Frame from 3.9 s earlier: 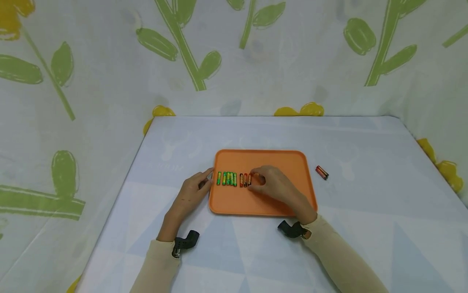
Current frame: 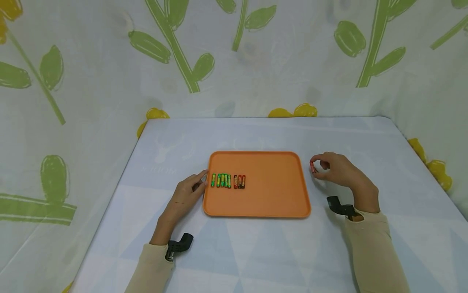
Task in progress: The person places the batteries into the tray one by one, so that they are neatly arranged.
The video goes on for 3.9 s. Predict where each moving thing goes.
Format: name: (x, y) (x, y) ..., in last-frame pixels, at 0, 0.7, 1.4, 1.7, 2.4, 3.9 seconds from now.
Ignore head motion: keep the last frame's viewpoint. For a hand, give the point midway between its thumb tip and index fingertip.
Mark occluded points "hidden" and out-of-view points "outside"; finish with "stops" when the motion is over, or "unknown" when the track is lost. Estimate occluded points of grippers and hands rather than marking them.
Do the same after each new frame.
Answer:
red and black battery: (312, 167) (298, 165) (284, 168) (275, 172) (263, 175) (251, 181)
right hand: (312, 171) (296, 170) (283, 173) (274, 177) (262, 179) (248, 185)

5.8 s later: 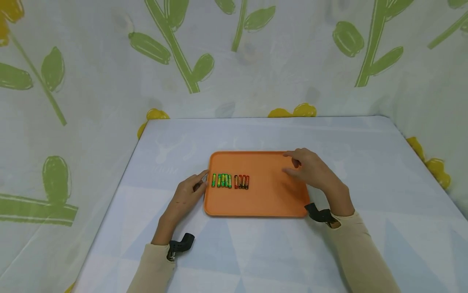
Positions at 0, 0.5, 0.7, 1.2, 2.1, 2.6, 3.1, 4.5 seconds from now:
red and black battery: (316, 171) (316, 171) (316, 171) (316, 171) (316, 170) (317, 170) (317, 170) (288, 167)
right hand: (282, 166) (299, 164) (304, 165) (312, 167) (316, 173) (316, 173) (317, 173) (287, 172)

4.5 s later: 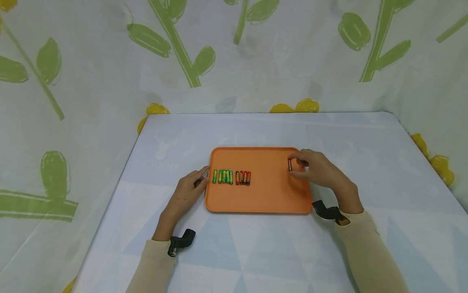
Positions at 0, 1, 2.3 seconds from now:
red and black battery: (290, 164) (266, 173) (254, 179)
right hand: (289, 169) (264, 178) (252, 183)

